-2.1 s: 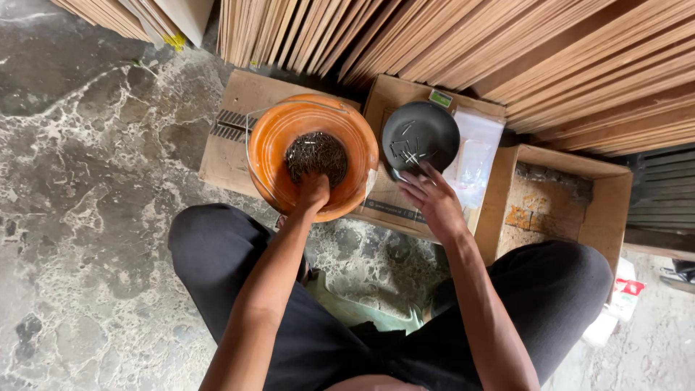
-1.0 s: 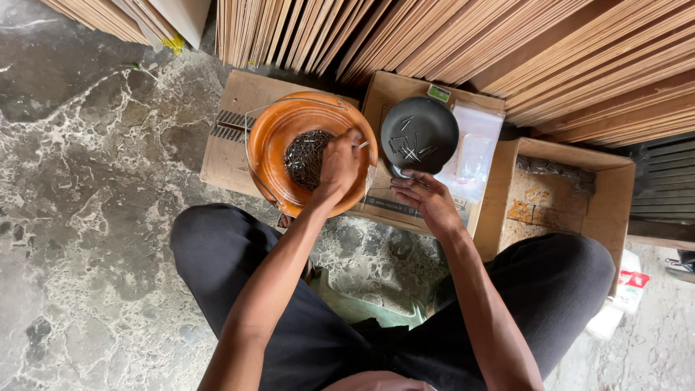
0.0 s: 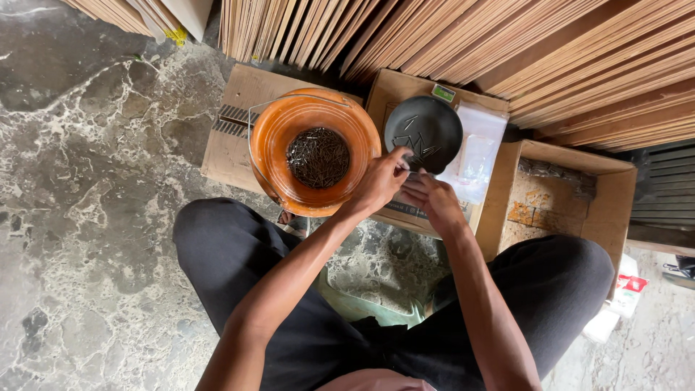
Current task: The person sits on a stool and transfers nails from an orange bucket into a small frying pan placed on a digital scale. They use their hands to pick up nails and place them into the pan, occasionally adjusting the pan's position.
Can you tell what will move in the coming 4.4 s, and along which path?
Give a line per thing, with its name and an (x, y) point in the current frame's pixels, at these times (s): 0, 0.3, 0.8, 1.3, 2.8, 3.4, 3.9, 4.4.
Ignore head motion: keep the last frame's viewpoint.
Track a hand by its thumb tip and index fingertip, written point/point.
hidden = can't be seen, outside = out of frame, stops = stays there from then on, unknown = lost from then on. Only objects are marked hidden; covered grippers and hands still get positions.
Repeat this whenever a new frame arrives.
small bunch of metal nails: (410, 172) (416, 179) (426, 163) hidden hidden hidden hidden hidden
small bunch of metal nails: hidden hidden hidden hidden (396, 156) (418, 173) (420, 156) hidden
left hand: (406, 172)/(414, 153) (408, 180)/(429, 153) (350, 149)/(347, 142) (325, 180)/(328, 180) (391, 171)/(399, 161) (401, 186)/(415, 175) (334, 173)/(334, 171) (326, 180)/(331, 185)
right hand: (421, 170)/(407, 174) (416, 177)/(408, 175) (439, 167)/(431, 161) (419, 183)/(412, 176) (412, 174)/(392, 180) (427, 175)/(415, 169) (440, 158)/(430, 150) (415, 186)/(413, 179)

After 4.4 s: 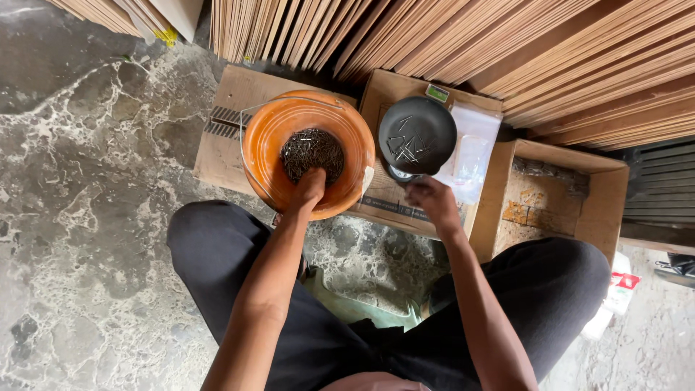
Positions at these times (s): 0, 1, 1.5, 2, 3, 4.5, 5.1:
left hand: (320, 182)/(326, 188) (323, 174)/(325, 182) (354, 158)/(359, 153) (403, 182)/(407, 183) (327, 179)/(328, 176) (357, 153)/(361, 149) (325, 191)/(329, 187)
right hand: (409, 188)/(408, 181) (415, 179)/(418, 176) (401, 184)/(396, 185) (421, 179)/(410, 174) (418, 177)/(413, 166) (420, 178)/(417, 169) (414, 185)/(413, 171)

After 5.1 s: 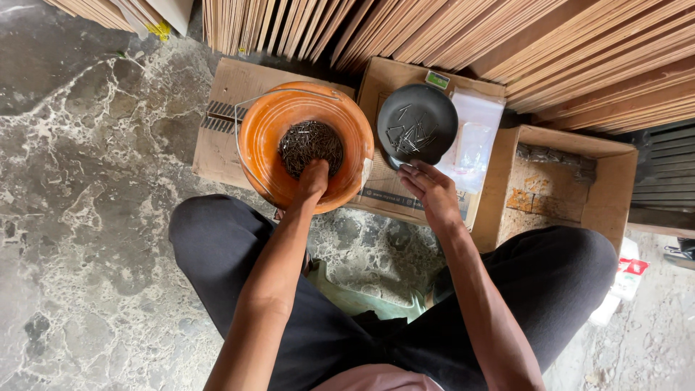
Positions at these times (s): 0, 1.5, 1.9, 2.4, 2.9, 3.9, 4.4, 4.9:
small bunch of metal nails: hidden (406, 157) (417, 170) (415, 167) hidden hidden hidden hidden
small bunch of metal nails: hidden hidden hidden hidden hidden (411, 169) (429, 159) (416, 152)
left hand: (324, 183)/(328, 179) (392, 164)/(403, 152) (385, 151)/(388, 139) (319, 183)/(322, 180) (321, 184)/(324, 180) (396, 180)/(407, 171) (337, 152)/(337, 145) (325, 177)/(329, 172)
right hand: (414, 175)/(413, 161) (412, 167)/(405, 161) (425, 166)/(416, 163) (421, 171)/(417, 161) (417, 173)/(411, 162) (420, 167)/(413, 162) (442, 157)/(431, 151) (428, 163)/(427, 151)

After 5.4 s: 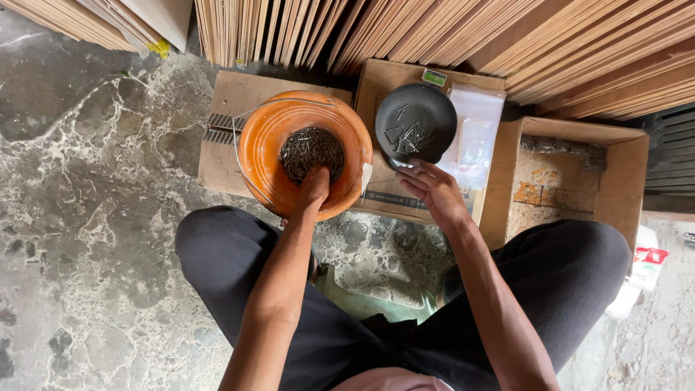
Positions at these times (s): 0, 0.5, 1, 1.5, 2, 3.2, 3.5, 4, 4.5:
small bunch of metal nails: hidden hidden hidden (411, 177) (414, 156) hidden hidden hidden hidden
small bunch of metal nails: hidden hidden hidden hidden hidden hidden (404, 166) (420, 160) (411, 156)
left hand: (322, 183)/(325, 178) (323, 186)/(325, 187) (338, 154)/(343, 155) (398, 186)/(405, 188) (319, 181)/(324, 170) (325, 152)/(327, 148) (391, 165)/(399, 150) (334, 157)/(337, 148) (316, 185)/(316, 177)
right hand: (416, 171)/(410, 158) (408, 179)/(402, 168) (401, 183)/(397, 171) (411, 179)/(407, 176) (421, 169)/(422, 154) (410, 177)/(406, 164) (412, 170)/(401, 165) (426, 165)/(423, 154) (419, 166)/(419, 153)

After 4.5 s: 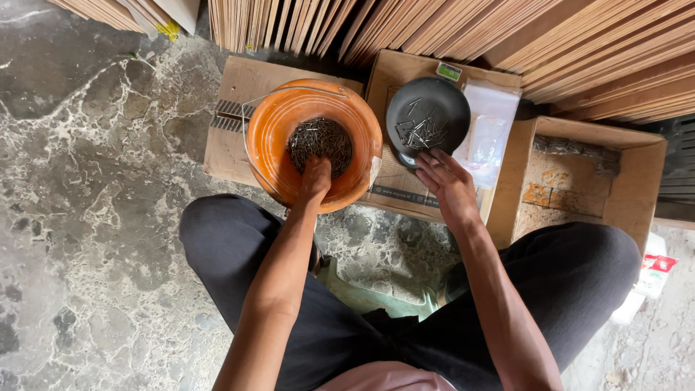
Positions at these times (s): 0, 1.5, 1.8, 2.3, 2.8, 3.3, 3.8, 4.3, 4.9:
small bunch of metal nails: hidden hidden hidden hidden hidden hidden hidden (351, 135) (414, 166)
left hand: (324, 176)/(324, 168) (331, 179)/(332, 166) (357, 136)/(362, 132) (407, 157)/(408, 155) (329, 167)/(328, 160) (332, 178)/(332, 177) (331, 171)/(329, 160) (348, 148)/(350, 143) (411, 171)/(411, 167)
right hand: (432, 163)/(433, 149) (435, 165)/(429, 153) (435, 164)/(428, 155) (439, 164)/(431, 156) (425, 165)/(423, 152) (428, 168)/(423, 156) (427, 169)/(421, 156) (418, 171)/(412, 159) (417, 164)/(413, 166)

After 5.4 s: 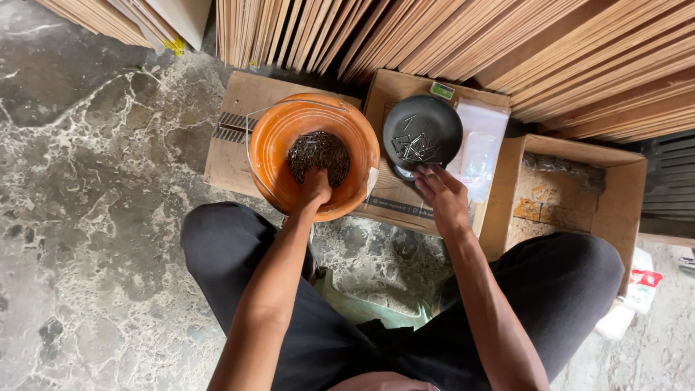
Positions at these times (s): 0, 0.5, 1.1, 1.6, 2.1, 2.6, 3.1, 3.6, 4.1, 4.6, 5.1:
left hand: (325, 184)/(327, 176) (325, 192)/(329, 192) (327, 187)/(328, 178) (329, 185)/(327, 173) (386, 173)/(394, 171) (395, 148)/(392, 144) (381, 135)/(378, 132) (344, 167)/(345, 161) (330, 183)/(330, 180) (330, 189)/(330, 187) (328, 181)/(328, 175)
right hand: (428, 170)/(427, 163) (426, 177)/(426, 164) (425, 179)/(424, 165) (423, 180)/(422, 167) (413, 175)/(403, 171) (421, 155)/(418, 155) (429, 159)/(431, 160) (413, 181)/(419, 169) (392, 226)/(394, 213) (393, 222)/(394, 214) (398, 218)/(396, 209)

